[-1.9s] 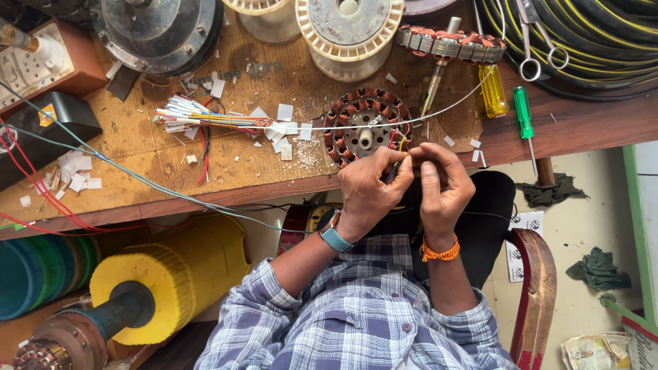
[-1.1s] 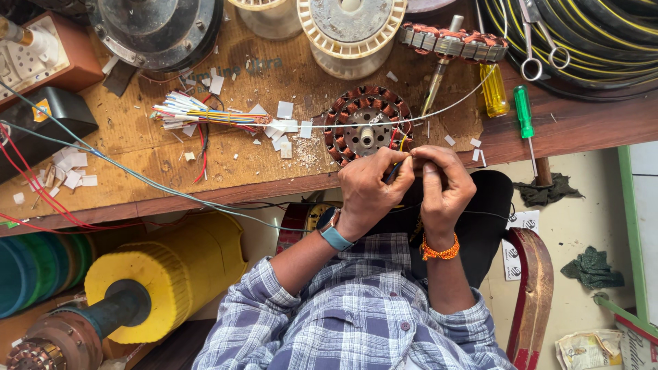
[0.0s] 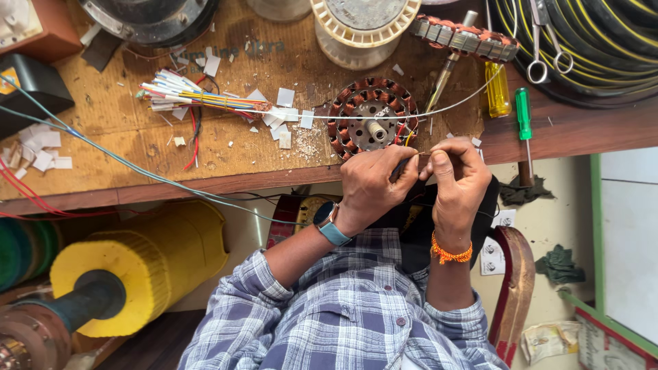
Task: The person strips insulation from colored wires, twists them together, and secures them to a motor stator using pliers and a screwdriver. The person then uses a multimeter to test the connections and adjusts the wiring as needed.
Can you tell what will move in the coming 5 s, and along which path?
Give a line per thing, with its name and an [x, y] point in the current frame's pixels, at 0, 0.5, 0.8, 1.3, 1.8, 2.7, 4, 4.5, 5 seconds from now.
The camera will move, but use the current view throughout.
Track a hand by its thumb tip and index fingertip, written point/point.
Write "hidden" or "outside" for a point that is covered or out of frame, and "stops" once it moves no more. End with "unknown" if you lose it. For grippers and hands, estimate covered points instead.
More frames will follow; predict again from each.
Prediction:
metal scissors: [543, 35] [543, 35] [543, 35] [543, 35] [543, 35] [543, 35] [543, 35] [543, 35] [548, 16]
left hand: [418, 159]/[410, 155] [414, 160]/[407, 158] [414, 165]/[406, 160] [412, 169]/[405, 164] [409, 170]/[401, 163] [410, 168]/[399, 161] [408, 158]/[407, 152] [412, 168]/[410, 157] [412, 174]/[416, 164]
right hand: [435, 149]/[433, 153] [425, 151]/[442, 131] [427, 155]/[437, 140] [425, 163]/[422, 163] [413, 161]/[422, 156] [414, 162]/[418, 161] [412, 156]/[422, 152] [440, 154]/[433, 168] [549, 59]/[584, 19]

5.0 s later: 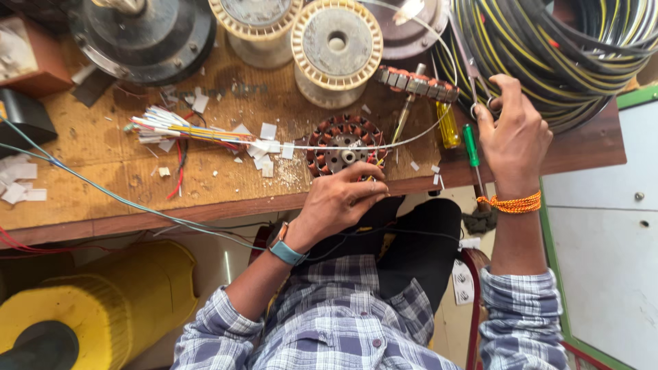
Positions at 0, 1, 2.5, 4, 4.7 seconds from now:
metal scissors: [475, 77] [550, 210] [401, 210] [390, 205] [412, 215]
bunch of colored stator lead wires: [379, 164] [378, 171] [377, 172] [381, 177] [383, 188]
left hand: [382, 199]/[385, 191] [380, 190]/[380, 181] [375, 178]/[377, 164] [376, 189]/[390, 176] [385, 180]/[387, 168]
right hand: [478, 107]/[497, 80] [536, 206]/[547, 199] [372, 261]/[378, 224] [377, 246]/[387, 220] [397, 254]/[404, 231]

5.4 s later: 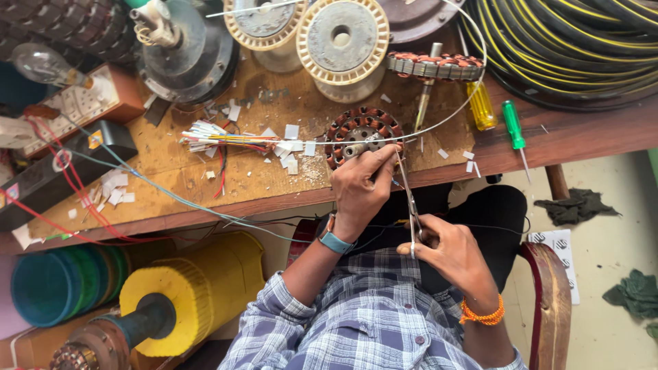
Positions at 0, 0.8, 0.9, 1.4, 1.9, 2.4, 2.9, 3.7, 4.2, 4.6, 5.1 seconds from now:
metal scissors: [411, 206] [409, 217] [406, 212] [405, 188] [405, 188] [400, 196] [526, 132] hidden hidden hidden hidden
bunch of colored stator lead wires: [396, 156] [397, 157] [396, 157] [396, 157] [395, 159] [397, 155] [394, 168] [355, 189] stops
thin black test lead wire: [483, 227] [483, 227] [483, 227] [483, 227] [483, 227] [483, 227] [483, 227] [483, 227] [483, 227] [483, 227] [450, 234]
left hand: [394, 159]/[397, 146] [392, 156]/[391, 146] [394, 157]/[392, 145] [394, 159]/[394, 147] [391, 160]/[392, 148] [391, 160]/[392, 147] [389, 170]/[391, 160] [329, 253]/[316, 239] [292, 242]/[285, 228] [275, 255]/[272, 251] [409, 245]/[413, 237]
right hand: [402, 249]/[414, 227] [402, 269]/[413, 250] [399, 260]/[409, 242] [397, 232]/[414, 222] [402, 234]/[425, 225] [404, 240]/[423, 231] [532, 179]/[568, 148] [347, 113]/[357, 104] [399, 219]/[396, 214] [434, 261]/[430, 255] [518, 266]/[515, 261]

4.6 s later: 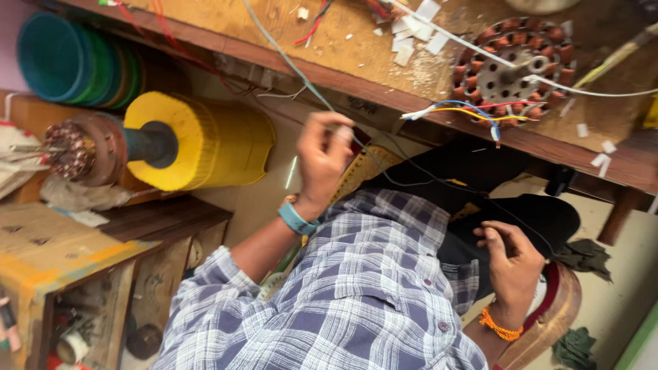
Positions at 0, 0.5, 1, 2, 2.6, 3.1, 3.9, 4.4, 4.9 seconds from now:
bunch of colored stator lead wires: [465, 110] [465, 110] [465, 110] [465, 110] [465, 110] [465, 110] [465, 110] [470, 112] [463, 95]
thin black test lead wire: [483, 197] [533, 219] [505, 211] [525, 237] [480, 238] [494, 208] [460, 198] [458, 180] [457, 170]
left hand: [347, 130]/[347, 123] [479, 202]/[490, 196] [514, 216]/[527, 213] [503, 187]/[529, 193] [498, 204]/[514, 192] [495, 200]/[500, 197] [426, 133]/[424, 111] [443, 108]/[457, 97] [447, 88]/[450, 72]
right hand: [489, 231]/[487, 224] [568, 281]/[567, 275] [557, 254]/[546, 226] [548, 310]/[538, 295] [540, 214]/[547, 206] [489, 201]/[494, 200] [579, 214]/[545, 207] [476, 74]/[478, 77] [467, 52]/[468, 58]

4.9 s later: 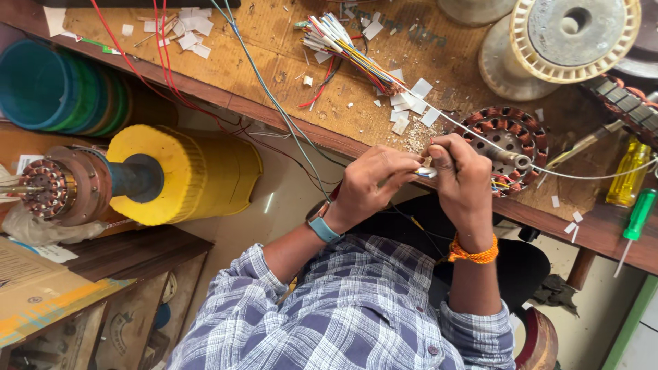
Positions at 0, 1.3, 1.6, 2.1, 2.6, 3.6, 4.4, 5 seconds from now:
bunch of colored stator lead wires: [428, 173] [436, 183] [437, 176] [437, 171] [438, 168] [445, 172] [434, 179] [444, 175]
thin black test lead wire: [424, 232] [430, 231] [433, 235] [433, 235] [432, 242] [430, 246] [434, 242] [436, 242]
left hand: [414, 174]/[416, 163] [419, 197]/[418, 173] [432, 183]/[427, 166] [429, 173]/[422, 169] [425, 171]/[421, 170] [415, 176]/[438, 170] [364, 127]/[365, 128] [418, 177]/[427, 169]
right hand: [431, 144]/[431, 146] [442, 152]/[438, 156] [442, 149]/[436, 156] [446, 145]/[440, 152] [446, 145]/[441, 148] [454, 144]/[447, 149] [445, 157]/[445, 159] [452, 154]/[452, 156]

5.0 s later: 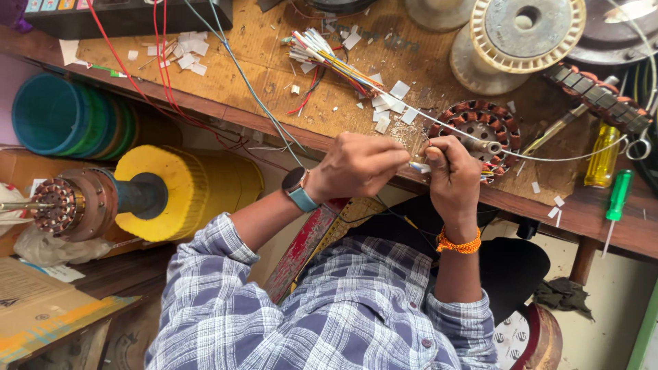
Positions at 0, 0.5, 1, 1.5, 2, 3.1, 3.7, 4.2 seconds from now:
bunch of colored stator lead wires: [422, 168] [430, 161] [426, 157] [423, 154] [421, 157] [416, 160] [414, 162] [428, 159]
left hand: [395, 168]/[402, 159] [388, 166]/[393, 154] [413, 155]/[421, 145] [411, 148]/[408, 146] [400, 156]/[413, 150] [406, 170]/[406, 151] [412, 155]/[401, 162] [408, 160]/[419, 152]
right hand: [425, 146]/[426, 149] [443, 137]/[441, 139] [432, 138]/[434, 137] [431, 139]/[432, 134] [420, 150]/[417, 141] [421, 159]/[422, 153] [421, 159]/[422, 154] [428, 159]/[429, 153]

